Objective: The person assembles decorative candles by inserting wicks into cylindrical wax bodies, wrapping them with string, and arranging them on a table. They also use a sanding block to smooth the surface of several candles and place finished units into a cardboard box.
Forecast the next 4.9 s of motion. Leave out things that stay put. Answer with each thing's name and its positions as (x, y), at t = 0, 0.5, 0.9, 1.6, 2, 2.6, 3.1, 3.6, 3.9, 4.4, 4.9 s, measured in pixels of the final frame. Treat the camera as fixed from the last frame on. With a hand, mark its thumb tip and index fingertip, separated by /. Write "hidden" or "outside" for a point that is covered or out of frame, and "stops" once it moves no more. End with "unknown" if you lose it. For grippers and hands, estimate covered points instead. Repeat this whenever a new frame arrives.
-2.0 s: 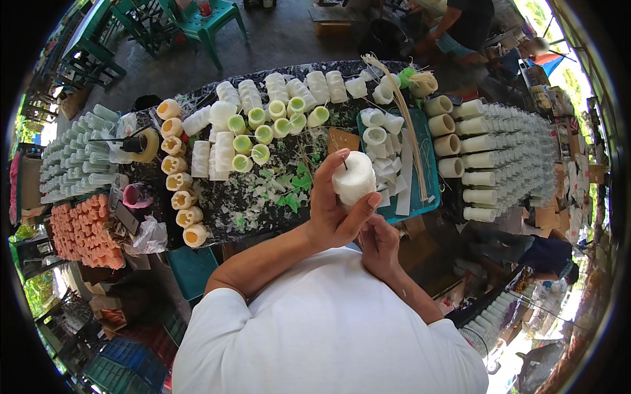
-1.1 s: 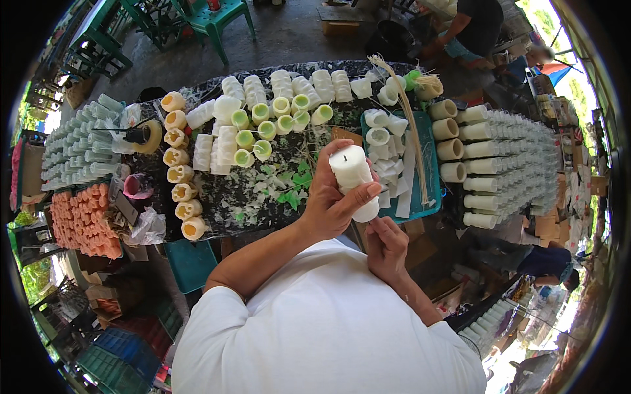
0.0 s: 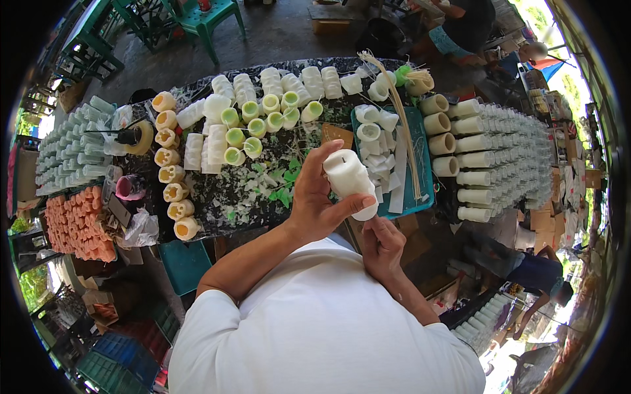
white carved candle: (351, 184) (354, 185) (304, 162) (247, 182) (253, 201) (230, 179) (230, 179) (230, 179) (230, 179) (230, 179) (235, 190)
thin metal rod: (344, 160) (368, 219) (348, 203) (290, 184) (308, 187) hidden hidden hidden hidden hidden hidden
white wick string: hidden hidden hidden hidden hidden hidden hidden (291, 168) (285, 186) (280, 194) (274, 183)
left hand: (363, 195)/(348, 149) (364, 203)/(349, 146) (288, 149)/(286, 139) (233, 168)/(247, 170) (242, 190)/(250, 193) (233, 213)/(239, 220) (271, 214)/(263, 212) (283, 186)/(281, 184) (269, 180)/(274, 182) (240, 184)/(241, 188) (246, 200)/(233, 182)
right hand: (370, 224)/(365, 208) (371, 214)/(373, 203) (359, 213)/(354, 201) (307, 199)/(304, 188) (324, 193)/(325, 188) (328, 132)/(326, 131) (327, 140)/(321, 137) (315, 175)/(309, 173) (305, 194)/(299, 186) (298, 199)/(297, 195) (304, 182)/(298, 176)

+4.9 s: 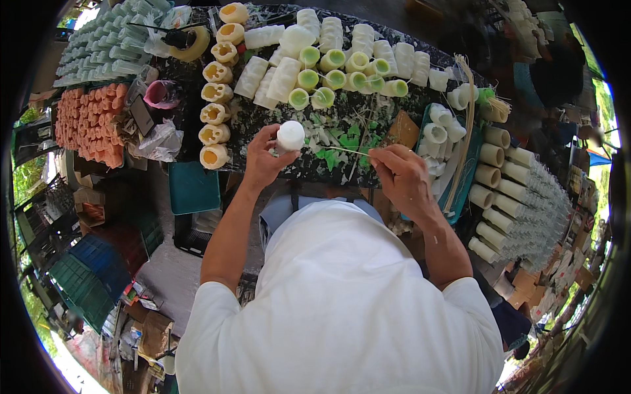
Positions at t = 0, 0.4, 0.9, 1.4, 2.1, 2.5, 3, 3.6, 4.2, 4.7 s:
white carved candle: (290, 137) (294, 147) (298, 150) (301, 148) (295, 145) (294, 147) (291, 150) (298, 154) (310, 151) (310, 159)
white wick string: (345, 151) (340, 163) (337, 164) (341, 164) (333, 168) (332, 171) (332, 173) (350, 189) (271, 117) (314, 141)
left hand: (297, 151)/(288, 126) (291, 160)/(288, 129) (292, 159)/(299, 132) (293, 158)/(304, 134) (289, 157)/(302, 139) (288, 158)/(300, 138) (293, 156)/(298, 146) (311, 162)/(321, 168) (292, 164)/(275, 115) (288, 154)/(290, 141)
right hand: (376, 164)/(373, 155) (377, 179)/(371, 167) (363, 179)/(357, 167) (360, 174)/(358, 164) (342, 177)/(345, 170) (344, 184)/(345, 174) (349, 186)/(343, 175) (345, 183)/(344, 174) (330, 187)/(342, 140) (330, 182)/(337, 142)

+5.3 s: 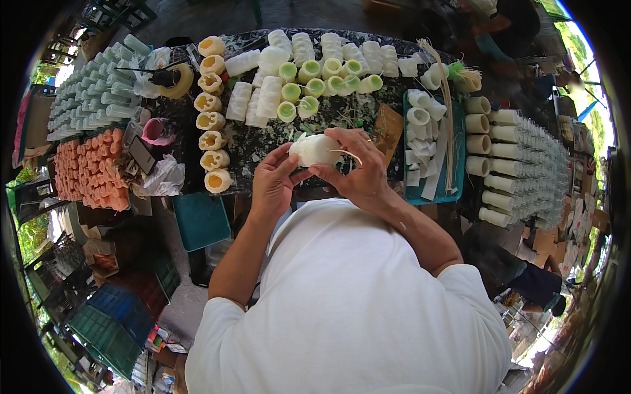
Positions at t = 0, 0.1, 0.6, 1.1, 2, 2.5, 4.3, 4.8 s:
white carved candle: (315, 151) (318, 151) (311, 159) (310, 160) (320, 160) (307, 158) (281, 184) (282, 183)
white wick string: (346, 154) (349, 145) (314, 166) (317, 168) (324, 172) (306, 164) (277, 190) (278, 189)
left hand: (292, 156)/(291, 143) (294, 158)/(294, 145) (300, 164)/(306, 149) (300, 165)/(307, 153) (314, 164)/(315, 149) (303, 163)/(299, 150) (275, 190)/(273, 175) (275, 189)/(274, 175)
right hand: (315, 168)/(328, 133) (317, 167)/(334, 135) (310, 178)/(318, 155) (309, 182)/(314, 162) (324, 186)/(322, 155) (323, 173)/(322, 140) (343, 123)/(340, 118) (344, 127)/(343, 128)

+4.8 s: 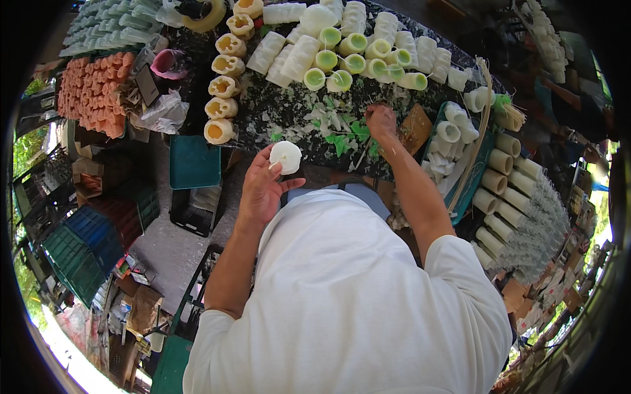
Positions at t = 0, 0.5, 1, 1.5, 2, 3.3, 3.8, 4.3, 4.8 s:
white carved candle: (285, 158) (298, 154) (302, 147) (301, 147) (299, 145) (302, 143) (306, 142) stops
white wick string: (279, 163) (297, 161) (332, 155) (325, 153) (307, 159) (298, 166) (297, 165) (304, 166) (304, 162)
left hand: (275, 164)/(279, 145) (291, 161)/(285, 137) (308, 154)/(282, 130) (314, 156)/(278, 128) (314, 155)/(287, 131) (311, 156)/(288, 124) (311, 155)/(295, 123) (319, 157)/(296, 124) (320, 154)/(300, 124)
right hand: (369, 113)/(368, 113) (365, 118)/(362, 111) (337, 154)/(333, 151) (333, 162)/(328, 159) (326, 159)/(323, 159) (317, 172)/(317, 153) (330, 151)/(328, 130) (335, 137)/(335, 130) (337, 148)/(339, 148)

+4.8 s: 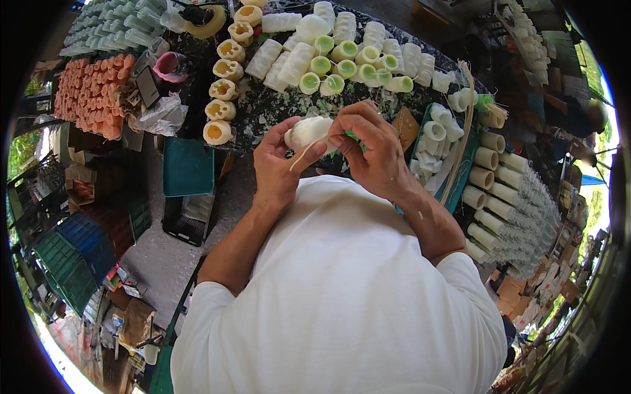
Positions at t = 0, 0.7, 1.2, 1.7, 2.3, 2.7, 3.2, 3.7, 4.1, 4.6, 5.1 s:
white carved candle: (311, 135) (314, 135) (310, 136) (311, 141) (298, 140) (301, 139) (298, 142) (301, 145) (302, 141) (300, 139) (295, 137)
white wick string: (305, 153) (299, 150) (300, 151) (299, 161) (290, 155) (294, 158) (290, 154) (281, 148) (280, 148) (291, 159) (285, 143)
left hand: (320, 144)/(300, 119) (318, 145)/(304, 121) (315, 147)/(298, 121) (317, 159)/(298, 120) (308, 158)/(285, 123) (309, 158)/(285, 122) (305, 160)/(285, 124) (301, 154)/(288, 125) (302, 151)/(286, 123) (305, 154)/(284, 120) (303, 148)/(286, 120)
right hand: (337, 135)/(339, 133) (324, 162)/(328, 140) (329, 157)/(330, 142) (328, 152)/(323, 124) (316, 151)/(309, 129) (319, 151)/(313, 125) (317, 152)/(310, 131) (318, 143)/(313, 135) (315, 146)/(311, 127) (317, 148)/(313, 126) (316, 134)/(312, 125)

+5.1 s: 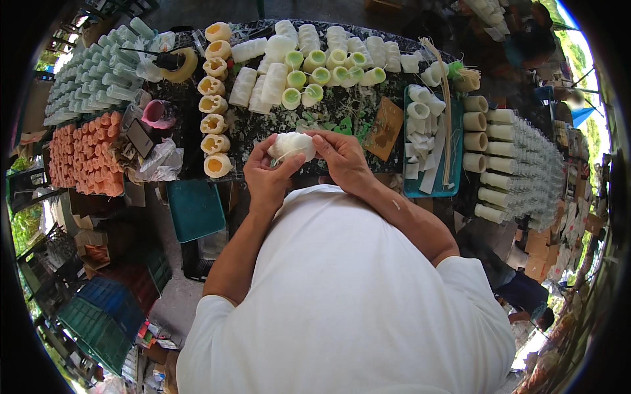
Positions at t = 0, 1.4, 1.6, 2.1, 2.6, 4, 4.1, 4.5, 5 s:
white carved candle: (292, 148) (321, 145) (311, 147) (326, 148) (363, 164) (203, 262) (205, 251) (205, 245) (196, 260)
white wick string: (284, 156) (360, 121) (351, 116) (361, 118) (383, 124) hidden hidden hidden hidden
left hand: (302, 155)/(279, 135) (307, 168)/(294, 144) (303, 165)/(292, 144) (312, 163)/(299, 144) (340, 165)/(333, 149) (232, 265)/(228, 267) (238, 261)/(234, 262) (240, 259)/(238, 259) (246, 264)/(246, 262)
right hand: (310, 139)/(304, 133) (358, 125)/(337, 113) (364, 123)/(354, 118) (348, 137)/(342, 130) (368, 143)/(356, 127) (214, 248)/(211, 240) (212, 238)/(209, 230) (214, 237)/(212, 229) (235, 255)/(241, 250)

